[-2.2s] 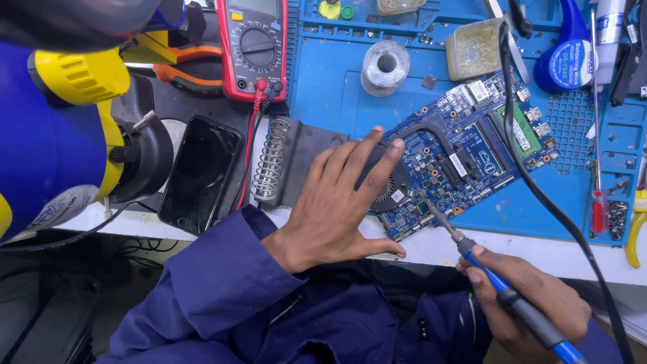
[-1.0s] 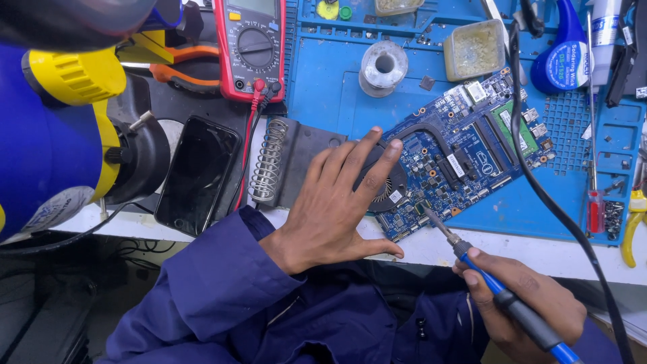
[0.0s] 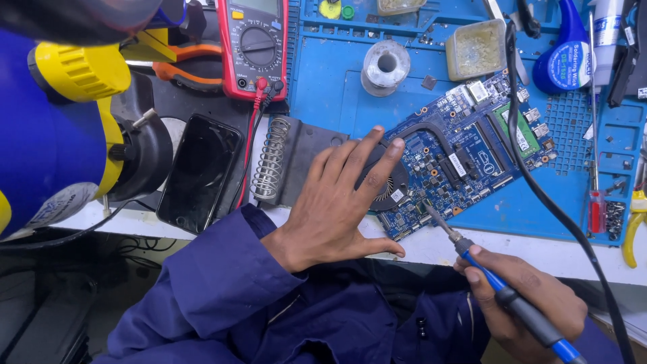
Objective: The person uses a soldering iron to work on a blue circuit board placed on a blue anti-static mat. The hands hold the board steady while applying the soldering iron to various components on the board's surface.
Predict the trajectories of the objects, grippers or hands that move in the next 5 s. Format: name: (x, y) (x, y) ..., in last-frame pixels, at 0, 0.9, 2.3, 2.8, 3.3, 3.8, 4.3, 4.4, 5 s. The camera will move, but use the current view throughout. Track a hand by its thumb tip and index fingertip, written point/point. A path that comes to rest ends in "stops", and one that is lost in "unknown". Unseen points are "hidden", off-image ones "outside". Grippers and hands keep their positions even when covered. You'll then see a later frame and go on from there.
blue and grey soldering iron: (506, 295) (573, 296) (607, 340) (572, 232) (540, 218) (531, 217) stops
blue laptop circuit board with fan: (455, 156) (462, 157) (471, 187) (466, 179) (455, 166) (452, 167) stops
left hand: (409, 257)/(399, 147) (411, 251)/(405, 150) (387, 229)/(459, 130) (371, 224)/(445, 137) (402, 251)/(392, 157) (396, 225)/(384, 151) stops
right hand: (473, 267)/(472, 249) (520, 262)/(525, 242) (550, 311)/(548, 281) (513, 224)/(513, 207) (486, 219)/(488, 201) (482, 218)/(483, 204) stops

